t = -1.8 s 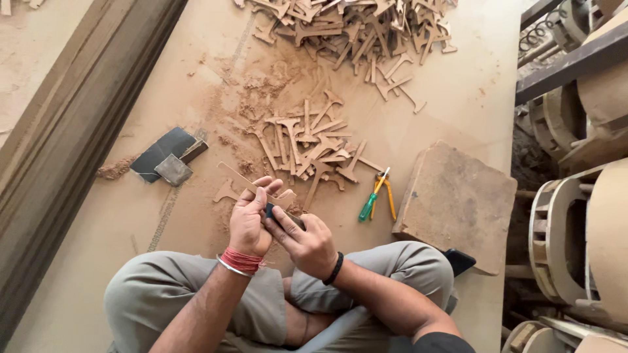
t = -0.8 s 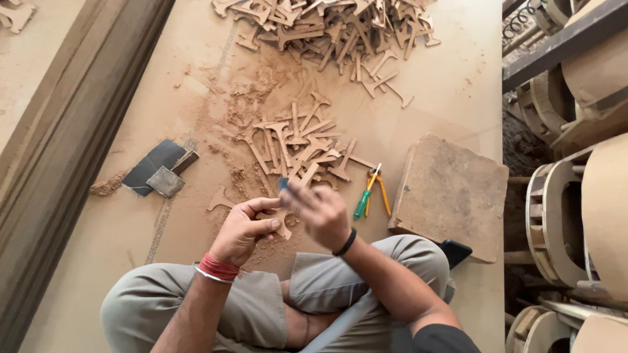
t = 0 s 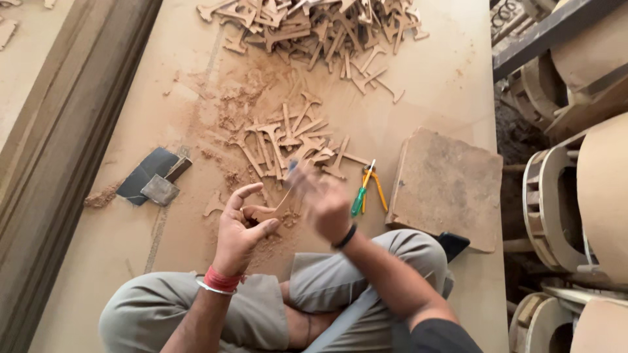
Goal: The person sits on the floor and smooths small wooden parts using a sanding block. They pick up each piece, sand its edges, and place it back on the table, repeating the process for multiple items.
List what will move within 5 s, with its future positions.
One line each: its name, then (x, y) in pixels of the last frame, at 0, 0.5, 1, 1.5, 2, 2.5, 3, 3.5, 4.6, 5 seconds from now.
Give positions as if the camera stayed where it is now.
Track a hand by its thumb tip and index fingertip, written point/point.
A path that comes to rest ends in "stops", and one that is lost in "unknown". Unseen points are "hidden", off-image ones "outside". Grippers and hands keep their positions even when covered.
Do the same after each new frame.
small blue sanding block: (294, 171) (308, 156) (281, 190) (282, 182) (332, 150) (338, 150) (330, 150) (332, 147) (286, 167) (291, 179)
T-shaped wooden piece: (279, 204) (282, 201) (282, 189) (279, 198) (219, 197) hidden hidden hidden hidden hidden
T-shaped wooden piece: (274, 143) (274, 143) (274, 143) (274, 143) (274, 143) (274, 143) hidden hidden (281, 180) (288, 184)
left hand: (276, 221)/(260, 186) (269, 213)/(258, 188) (260, 209)/(256, 189) (267, 210)/(260, 190) (211, 176)/(207, 163) (224, 146)/(218, 142) (282, 117)/(281, 120) (280, 122)/(272, 116) (267, 190)/(276, 187) (272, 194)/(279, 193)
right hand: (307, 188)/(292, 174) (310, 183)/(296, 166) (304, 200)/(284, 188) (300, 202)/(282, 188) (342, 163)/(329, 143) (346, 159)/(338, 141) (346, 167)/(333, 145) (342, 161)/(331, 143) (301, 187)/(285, 166) (301, 190)/(284, 170)

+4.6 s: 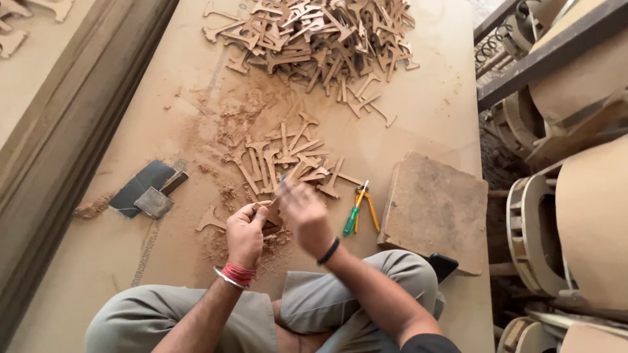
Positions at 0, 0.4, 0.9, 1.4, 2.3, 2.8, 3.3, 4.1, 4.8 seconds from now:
small blue sanding block: (284, 184) (288, 196) (306, 167) (311, 166) (287, 187) (296, 178) (276, 200) (302, 178) (321, 165)
T-shaped wooden piece: (277, 197) (284, 201) (280, 203) (283, 201) (276, 201) (284, 201) (284, 192) (288, 203) (288, 202)
left hand: (263, 207)/(271, 203) (268, 210)/(275, 209) (258, 212)/(267, 211) (260, 210)/(270, 209) (257, 210)/(268, 206) (267, 213)/(276, 208) (255, 211)/(266, 207) (262, 209)/(271, 203) (276, 217)/(270, 224)
right hand: (297, 204)/(283, 183) (298, 207)/(282, 187) (308, 200)/(297, 178) (314, 196)/(301, 177) (305, 205)/(289, 191) (300, 213)/(289, 190) (290, 217)/(276, 200) (310, 199)/(301, 185) (320, 196)/(311, 173)

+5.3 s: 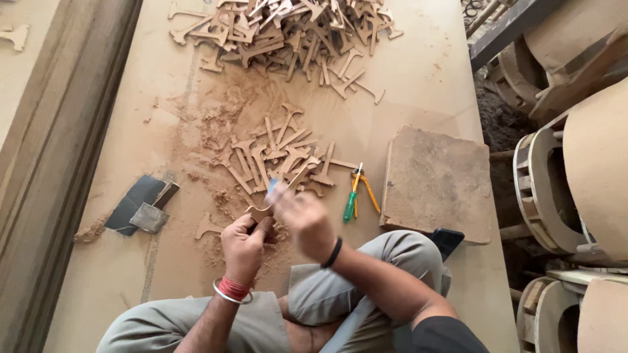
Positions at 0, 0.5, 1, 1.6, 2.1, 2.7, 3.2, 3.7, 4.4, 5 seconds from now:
small blue sanding block: (274, 188) (283, 171) (307, 154) (278, 185) (306, 156) (278, 182) (304, 159) (257, 210) (268, 192) (267, 202)
T-shaped wooden piece: (281, 192) (273, 204) (277, 196) (276, 203) (278, 203) (282, 214) (263, 218) (227, 209) (235, 212) (238, 213)
left hand: (268, 219)/(272, 219) (259, 216)/(266, 220) (258, 217)/(270, 217) (263, 220)/(268, 225) (269, 223)/(273, 227) (284, 234)/(288, 232) (273, 220)/(268, 212) (241, 208)/(241, 203) stops
right hand: (290, 201)/(275, 181) (296, 193)/(281, 175) (305, 185)/(294, 171) (295, 197)/(281, 187) (310, 179)/(301, 166) (295, 199)/(277, 186) (319, 182)/(306, 161) (269, 228)/(254, 215) (279, 223)/(264, 208) (290, 217)/(271, 204)

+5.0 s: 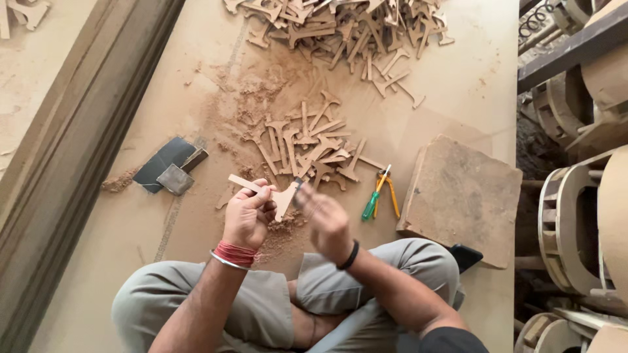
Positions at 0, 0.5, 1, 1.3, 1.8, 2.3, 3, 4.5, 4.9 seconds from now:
small blue sanding block: (298, 185) (295, 184) (301, 191) (304, 182) (278, 209) (305, 172) (282, 206) (302, 181) (284, 209)
T-shaped wooden piece: (263, 191) (274, 199) (280, 202) (277, 198) (260, 188) stops
left hand: (265, 189)/(263, 183) (275, 194)/(278, 189) (277, 197)/(281, 193) (277, 193)/(278, 187) (271, 187)/(269, 183) (274, 189)/(271, 186) (266, 189)/(263, 185) (275, 191)/(274, 186) (272, 189)/(270, 185)
right hand: (318, 204)/(303, 188) (298, 209)/(294, 199) (303, 211)/(296, 201) (307, 210)/(296, 200) (299, 214)/(287, 205) (319, 196)/(305, 175) (302, 209)/(287, 196) (314, 207)/(296, 189) (295, 220)/(283, 208)

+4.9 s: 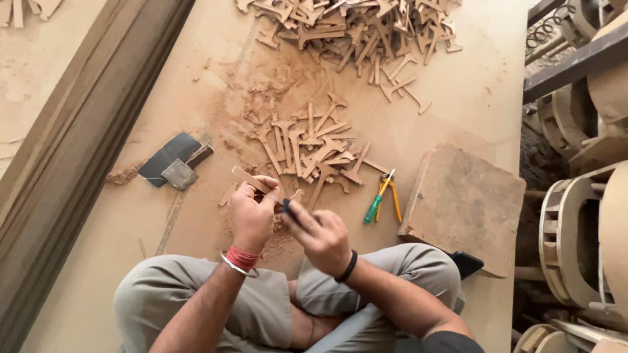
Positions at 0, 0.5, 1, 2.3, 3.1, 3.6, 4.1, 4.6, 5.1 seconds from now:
small blue sanding block: (289, 209) (314, 183) (301, 194) (304, 177) (316, 169) (283, 211) (295, 189) (289, 199) (314, 173)
left hand: (277, 188)/(275, 184) (268, 184)/(268, 181) (265, 179)/(264, 175) (274, 186)/(272, 181) (276, 186)/(276, 182) (280, 183)/(277, 178) (273, 184)/(273, 179) stops
right hand: (299, 220)/(287, 207) (316, 206)/(307, 189) (310, 221)/(295, 206) (316, 204)/(300, 188) (317, 200)/(303, 184) (301, 215)/(288, 205) (302, 216)/(289, 203) (309, 207)/(295, 195) (320, 202)/(306, 185)

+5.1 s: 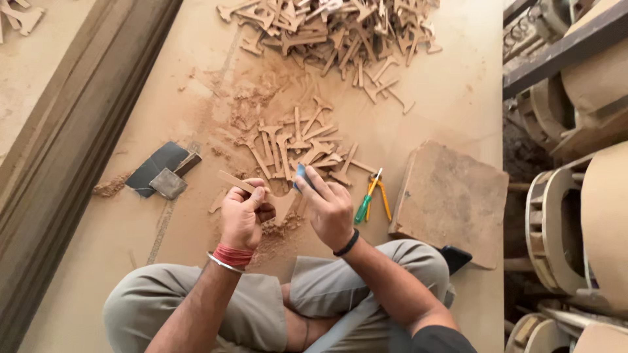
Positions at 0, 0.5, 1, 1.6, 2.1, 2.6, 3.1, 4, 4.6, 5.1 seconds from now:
small blue sanding block: (300, 176) (292, 206) (307, 196) (310, 177) (297, 184) (322, 161) (300, 182) (334, 166) (352, 160) (347, 159)
T-shaped wooden piece: (260, 193) (253, 191) (285, 202) (293, 192) (289, 194) (299, 184) (295, 187) hidden hidden hidden
left hand: (258, 189)/(258, 185) (252, 185)/(253, 182) (294, 212)/(285, 191) (290, 200)/(288, 196) (285, 203)/(289, 203) (278, 198)/(282, 204) (272, 194)/(276, 200) (38, 94)/(42, 98) (301, 156)/(285, 147) (341, 138)/(330, 142)
right hand: (308, 203)/(293, 188) (296, 212)/(291, 191) (303, 202)/(300, 190) (316, 200)/(308, 172) (313, 200)/(299, 176) (319, 187)/(310, 163) (314, 188)/(302, 167) (344, 174)/(333, 157) (361, 173)/(352, 150) (352, 166)/(347, 149)

